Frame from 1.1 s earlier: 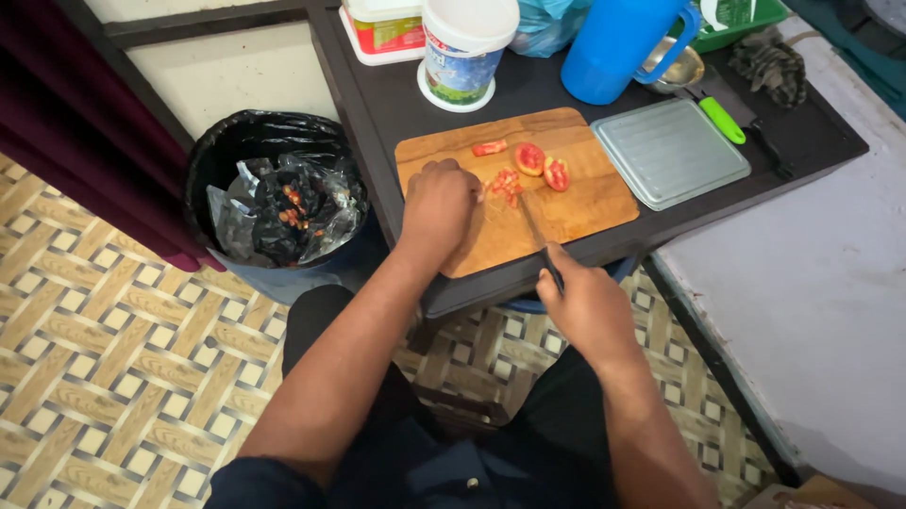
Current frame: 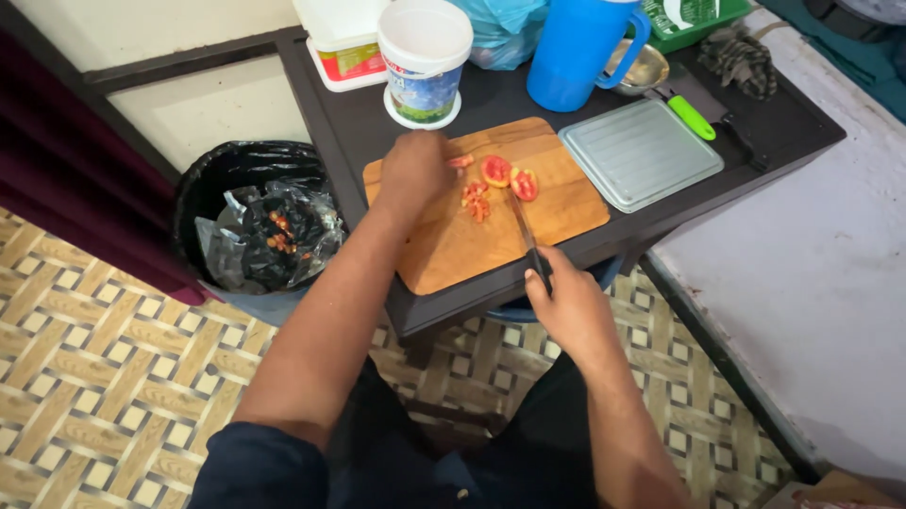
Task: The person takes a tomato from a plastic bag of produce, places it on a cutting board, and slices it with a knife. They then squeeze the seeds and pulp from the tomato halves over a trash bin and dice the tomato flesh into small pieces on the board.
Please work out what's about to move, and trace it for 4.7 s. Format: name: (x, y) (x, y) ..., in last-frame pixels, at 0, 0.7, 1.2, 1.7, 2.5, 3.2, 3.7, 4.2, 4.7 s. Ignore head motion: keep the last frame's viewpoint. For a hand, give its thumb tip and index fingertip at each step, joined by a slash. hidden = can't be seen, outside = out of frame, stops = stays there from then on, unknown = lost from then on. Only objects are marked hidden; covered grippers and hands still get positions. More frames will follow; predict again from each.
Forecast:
black-handled knife: (528, 238) (493, 241) (458, 238) (453, 235) (449, 238) (481, 265) (469, 249) (463, 239) (470, 246)
strip of tomato flesh: (457, 163) (435, 208) stops
left hand: (460, 162)/(447, 153) (439, 225)/(428, 189) (436, 227)/(426, 202) (434, 228)/(426, 202) (429, 220)/(424, 201) (432, 220)/(439, 206) stops
right hand: (529, 273)/(539, 249) (496, 273)/(500, 247) (464, 273)/(469, 242) (460, 267)/(465, 237) (455, 268)/(460, 236) (488, 299)/(496, 268) (473, 282)/(480, 253) (472, 276)/(478, 246) (478, 283)/(486, 252)

